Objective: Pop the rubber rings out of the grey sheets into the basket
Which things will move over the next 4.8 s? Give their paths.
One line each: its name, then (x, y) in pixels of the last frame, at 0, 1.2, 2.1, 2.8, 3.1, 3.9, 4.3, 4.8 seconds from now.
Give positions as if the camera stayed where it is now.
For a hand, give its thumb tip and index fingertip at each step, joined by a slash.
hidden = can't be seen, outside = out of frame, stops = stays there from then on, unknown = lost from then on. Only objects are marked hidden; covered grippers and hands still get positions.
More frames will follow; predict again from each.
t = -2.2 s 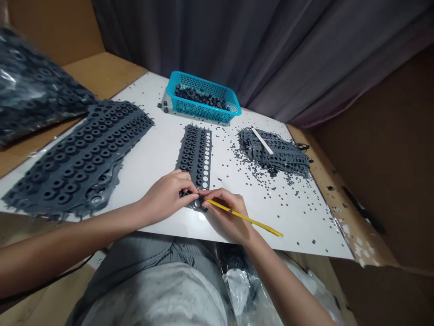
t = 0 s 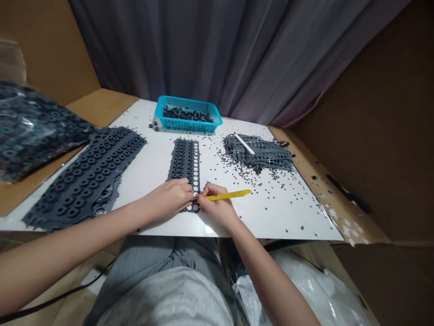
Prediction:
yellow craft knife: (225, 196) (223, 191) (223, 206) (220, 205) (221, 204) (226, 192) (223, 190) (222, 185)
left hand: (194, 199)/(189, 206) (186, 193)/(189, 193) (189, 192)/(188, 195) (190, 190)/(190, 192) (190, 191)/(189, 193) (190, 195)/(191, 194) (191, 196)/(194, 195) (194, 192)/(190, 196)
right hand: (199, 196)/(204, 201) (197, 190)/(203, 194) (195, 201)/(195, 199) (196, 196)/(194, 200) (198, 192)/(195, 196) (204, 194)/(202, 193) stops

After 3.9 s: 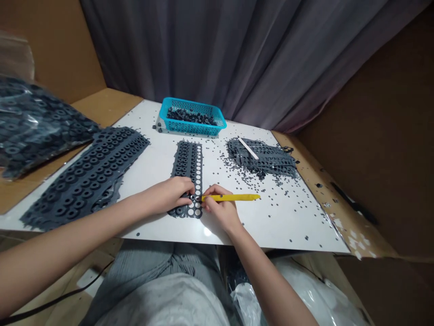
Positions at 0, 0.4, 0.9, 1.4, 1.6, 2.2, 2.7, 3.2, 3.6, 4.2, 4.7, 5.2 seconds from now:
yellow craft knife: (229, 197) (226, 195) (225, 190) (226, 190) (226, 190) (234, 183) (229, 174) (230, 181) (220, 181) stops
small bunch of grey rubber rings: hidden hidden (196, 192) (186, 172) (189, 165) hidden hidden hidden hidden hidden hidden hidden
left hand: (192, 199)/(193, 198) (192, 200)/(195, 199) (196, 196)/(191, 200) (191, 170)/(189, 175) (190, 161)/(192, 167) (191, 102)/(192, 101) (169, 125)/(171, 132) (186, 190)/(187, 189) (191, 192)/(194, 191) (195, 187)/(194, 192) (192, 186)/(194, 184) (193, 185)/(190, 188)
right hand: (206, 199)/(204, 198) (203, 197)/(204, 199) (203, 195)/(205, 198) (204, 196)/(205, 198) (205, 196)/(205, 195) (215, 178)/(214, 186) (211, 170)/(213, 175) (206, 187)/(209, 185) (201, 188)/(207, 189) (201, 189)/(207, 189) (203, 185)/(207, 185) (202, 185)/(208, 186)

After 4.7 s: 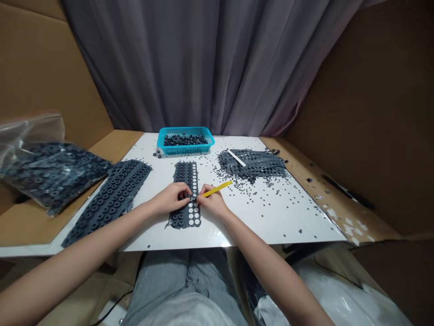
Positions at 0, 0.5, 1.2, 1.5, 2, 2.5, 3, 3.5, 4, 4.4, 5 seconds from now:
yellow craft knife: (215, 190) (214, 189) (214, 187) (212, 185) (218, 183) (211, 183) (212, 182) (210, 183) (211, 182) (219, 180) (222, 182)
small bunch of grey rubber rings: hidden hidden hidden hidden hidden hidden hidden hidden (189, 187) (188, 174) (181, 180)
left hand: (189, 200)/(191, 197) (191, 198)/(189, 202) (190, 193)/(193, 192) (191, 196)/(190, 197) (186, 183)/(186, 183) (192, 190)/(190, 194) (191, 187)/(192, 190) (191, 190)/(191, 193) (190, 184)/(190, 188) (188, 172)/(191, 173) (181, 175)/(189, 173)
right hand: (198, 198)/(202, 197) (198, 197)/(203, 198) (199, 193)/(202, 194) (197, 192)/(201, 192) (200, 190)/(202, 189) (198, 188)/(201, 189) (198, 188)/(201, 189) (197, 188)/(201, 189) (197, 188)/(201, 188) (201, 180)/(204, 182) (205, 174)/(203, 174)

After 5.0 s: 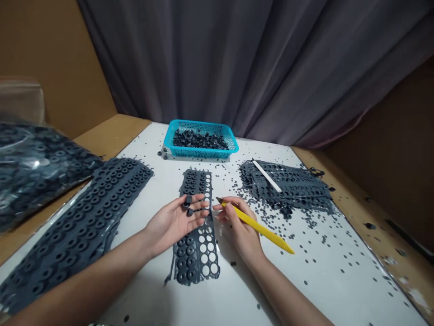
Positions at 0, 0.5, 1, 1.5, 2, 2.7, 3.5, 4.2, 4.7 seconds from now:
yellow craft knife: (254, 225) (230, 246) (230, 250) (239, 248) (246, 243) (250, 241) (252, 242) (253, 248) (254, 252)
small bunch of grey rubber rings: (189, 205) (200, 213) (202, 218) (203, 220) (207, 222) (208, 224) (208, 223) (208, 225) (208, 228)
left hand: (190, 196)/(203, 196) (197, 208)/(206, 202) (198, 220)/(212, 204) (198, 224)/(214, 205) (197, 223)/(215, 205) (197, 228)/(215, 207) (193, 215)/(215, 207) (195, 227)/(218, 209) (195, 234)/(218, 206)
right hand: (228, 204)/(223, 200) (208, 225)/(213, 217) (208, 223)/(213, 221) (210, 222)/(219, 218) (216, 215)/(225, 213) (219, 214)/(228, 213) (220, 213)/(229, 212) (220, 218)/(229, 216) (220, 221)/(230, 220)

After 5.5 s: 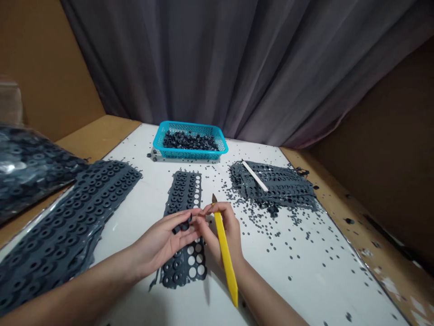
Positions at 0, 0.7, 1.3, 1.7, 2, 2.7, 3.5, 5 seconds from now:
yellow craft knife: (224, 249) (246, 224) (230, 216) (224, 212) (223, 210) (223, 209) (232, 218) (246, 211)
left hand: (192, 216)/(198, 211) (176, 127)/(188, 123) (183, 293)/(190, 297) (187, 222)/(190, 219) (191, 217)/(190, 217) (191, 201)/(189, 205) (196, 196)/(197, 201) (177, 306)/(185, 317)
right hand: (202, 219)/(211, 215) (226, 203)/(219, 199) (207, 215)/(204, 212) (205, 215)/(204, 217) (204, 214)/(204, 217) (204, 214)/(205, 217) (218, 199)/(212, 197) (239, 196)/(243, 194)

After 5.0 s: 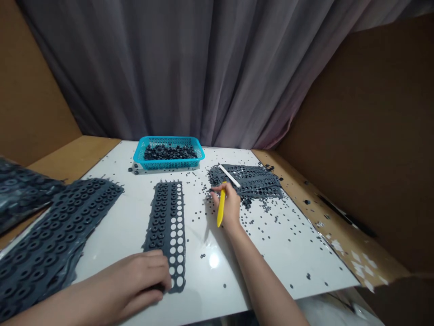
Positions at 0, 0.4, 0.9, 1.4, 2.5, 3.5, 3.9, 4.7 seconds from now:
yellow craft knife: (221, 205) (234, 198) (202, 208) (198, 205) (199, 201) (199, 200) (195, 209) (209, 194)
grey rubber ring: hidden hidden (174, 212) (175, 213) (171, 201) (167, 196) (174, 202) hidden
left hand: (161, 292)/(169, 300) (166, 222)/(166, 221) (170, 215)/(174, 210) (173, 214)/(178, 211) (172, 199)/(173, 203) (166, 189)/(167, 202) (175, 206)/(175, 210) (163, 290)/(170, 279)
right hand: (214, 193)/(217, 191) (226, 185)/(226, 182) (188, 209)/(186, 211) (185, 207)/(187, 211) (186, 203)/(190, 209) (187, 190)/(183, 194) (181, 200)/(187, 201) (198, 186)/(192, 181)

